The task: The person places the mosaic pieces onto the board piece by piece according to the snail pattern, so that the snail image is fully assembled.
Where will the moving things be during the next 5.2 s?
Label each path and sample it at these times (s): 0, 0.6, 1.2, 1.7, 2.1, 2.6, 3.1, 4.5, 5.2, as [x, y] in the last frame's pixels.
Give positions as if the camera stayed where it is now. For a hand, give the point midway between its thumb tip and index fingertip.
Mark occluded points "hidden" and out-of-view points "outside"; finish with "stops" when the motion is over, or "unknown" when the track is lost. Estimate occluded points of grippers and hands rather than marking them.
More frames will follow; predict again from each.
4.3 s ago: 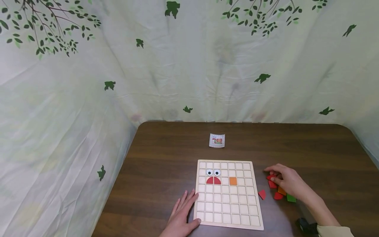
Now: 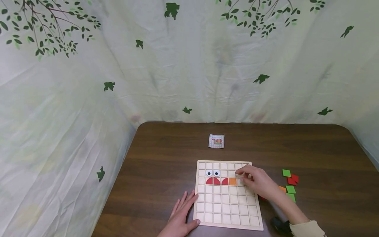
red quarter-circle tile: hidden hidden [262, 193] [263, 191] [264, 192] [260, 184] [246, 177] [239, 181] [240, 182]
right hand: [232, 177] [247, 188] [254, 193] [254, 193] [256, 194] [251, 187] [241, 180] [233, 182] [239, 185]

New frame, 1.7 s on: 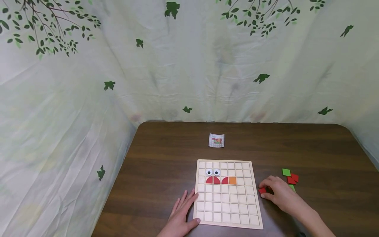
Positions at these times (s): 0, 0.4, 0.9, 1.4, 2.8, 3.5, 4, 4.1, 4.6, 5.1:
red quarter-circle tile: [262, 190] [264, 191] [260, 183] [246, 177] [239, 181] stops
right hand: [254, 193] [255, 193] [250, 186] [240, 179] [233, 182] [238, 185] [253, 189] [256, 190] [268, 190] [272, 188]

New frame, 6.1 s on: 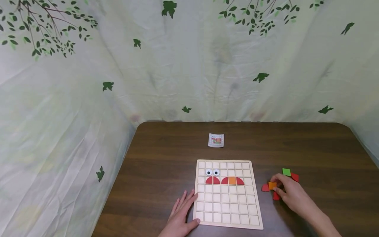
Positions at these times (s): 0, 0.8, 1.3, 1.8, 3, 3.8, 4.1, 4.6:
orange square tile: [273, 186] [253, 181] [238, 184] [233, 188] stops
right hand: [266, 186] [247, 182] [232, 185] [228, 187] [229, 190] [257, 186] [270, 179] [276, 173]

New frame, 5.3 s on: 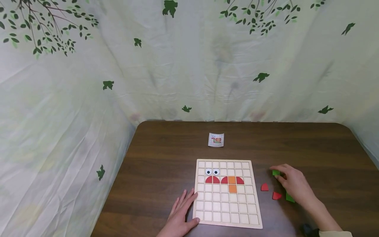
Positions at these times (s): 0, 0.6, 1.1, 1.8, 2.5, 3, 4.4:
green square tile: [276, 172] [258, 179] [238, 191] [233, 197] stops
right hand: [266, 173] [250, 180] [232, 192] [226, 197] [229, 198] [245, 192] [257, 189]

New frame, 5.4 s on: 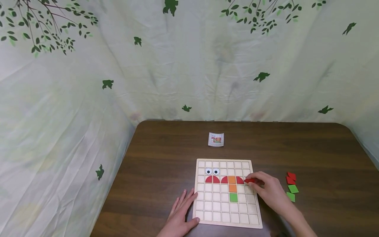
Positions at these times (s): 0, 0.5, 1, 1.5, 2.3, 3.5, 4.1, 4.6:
red quarter-circle tile: [250, 180] [236, 179] [238, 180] [228, 182] [217, 195] stops
right hand: [241, 182] [229, 181] [231, 181] [222, 184] [211, 194] [221, 195] [252, 195] [264, 194]

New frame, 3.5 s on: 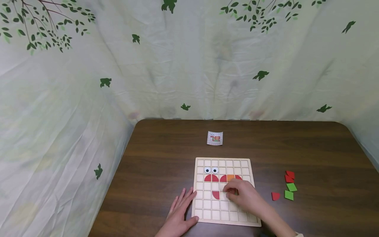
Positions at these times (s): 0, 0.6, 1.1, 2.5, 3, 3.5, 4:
red quarter-circle tile: [275, 196] [275, 196] [275, 196] [267, 191] [257, 187] [235, 185] [224, 184]
right hand: [220, 194] [250, 193] [263, 192] [260, 193] [250, 189] [229, 188] [218, 186]

